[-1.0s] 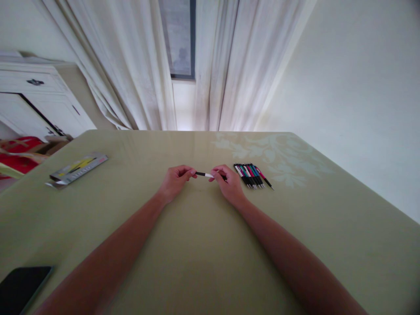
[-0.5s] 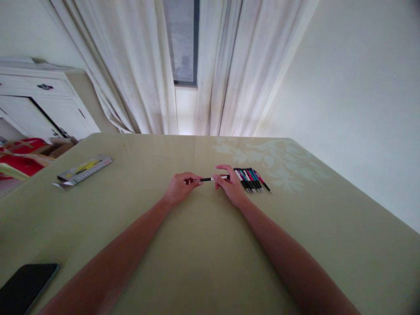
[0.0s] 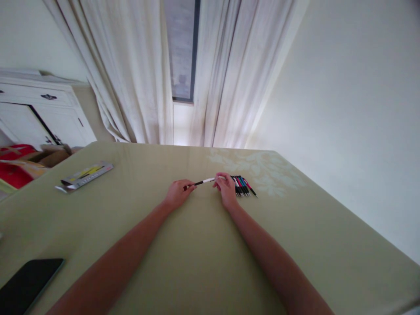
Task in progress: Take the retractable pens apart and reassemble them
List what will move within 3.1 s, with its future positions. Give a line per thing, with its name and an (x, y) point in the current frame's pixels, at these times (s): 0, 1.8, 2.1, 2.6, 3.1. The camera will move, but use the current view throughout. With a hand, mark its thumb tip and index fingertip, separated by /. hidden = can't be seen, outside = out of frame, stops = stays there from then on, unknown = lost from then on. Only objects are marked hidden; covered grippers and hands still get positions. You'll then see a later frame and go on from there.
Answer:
bunch of colored retractable pens: (241, 185) hidden (229, 179) (220, 194) (208, 197)
left hand: (197, 187)/(197, 189) (201, 185)/(198, 182) (199, 183)/(197, 182) (204, 190)/(203, 187) (222, 197)/(219, 195)

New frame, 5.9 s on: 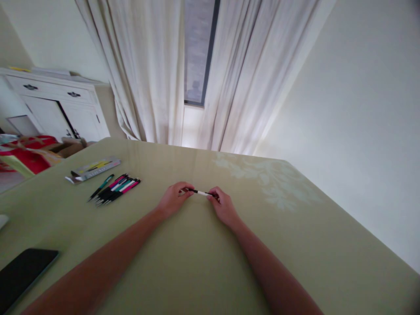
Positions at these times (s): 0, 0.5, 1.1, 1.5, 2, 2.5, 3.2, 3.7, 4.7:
white pen upper barrel with black clicker: (204, 193) (204, 193) (208, 195) (208, 195) (209, 193) (210, 191) (210, 192) (212, 189) (239, 177)
black pen grip section: (192, 191) (193, 192) (197, 194) (196, 194) (197, 192) (198, 191) (198, 192) (193, 187) (188, 180)
thin pen ink refill: hidden hidden hidden hidden hidden hidden hidden (202, 189) (196, 172)
left hand: (193, 191)/(195, 189) (192, 190)/(188, 201) (195, 194)/(196, 194) (194, 192)/(188, 202) (195, 192)/(192, 195) (194, 190)/(191, 196) (194, 190)/(191, 199) (189, 187)/(193, 186) (185, 183)/(187, 182)
right hand: (208, 196)/(207, 197) (210, 193)/(208, 199) (212, 196)/(214, 204) (212, 198)/(212, 203) (213, 195)/(213, 199) (214, 193)/(213, 197) (214, 194)/(212, 194) (217, 191)/(214, 189) (239, 178)/(236, 180)

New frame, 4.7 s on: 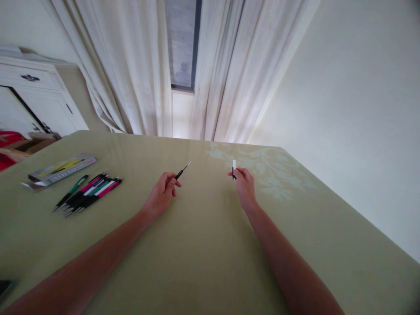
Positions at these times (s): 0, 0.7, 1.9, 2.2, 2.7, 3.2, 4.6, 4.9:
white pen upper barrel with black clicker: (234, 169) (240, 179) stops
black pen grip section: (178, 176) (184, 181) (186, 183) (189, 186) (192, 192) (191, 191) (185, 195) (186, 196)
thin pen ink refill: (186, 166) (195, 175) (203, 187) (202, 187) (201, 187) (201, 188) (202, 189) (196, 189)
left hand: (175, 179)/(177, 178) (180, 184)/(182, 182) (182, 186)/(184, 185) (184, 189)/(187, 187) (186, 191)/(191, 191) (185, 190)/(189, 187) (182, 196)/(188, 194) (184, 192)/(189, 188)
right hand: (234, 170)/(232, 171) (239, 177)/(239, 183) (204, 191)/(203, 193) (199, 195)/(200, 193) (198, 196)/(196, 195) (199, 198)/(196, 196) (206, 192)/(206, 193) (203, 193)/(203, 195)

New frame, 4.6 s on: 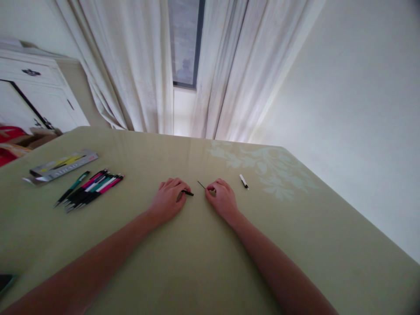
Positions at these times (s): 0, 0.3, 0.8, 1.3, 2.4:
thin pen ink refill: (203, 186) (198, 187) (194, 189) (200, 187) (200, 189)
left hand: (183, 193)/(190, 192) (186, 190)/(191, 185) (187, 186)/(189, 188) (185, 183)/(189, 182) (185, 188)/(191, 188)
right hand: (208, 190)/(208, 191) (205, 191)/(204, 193) (200, 193)/(200, 194) (203, 193)/(201, 193) (208, 189)/(208, 191)

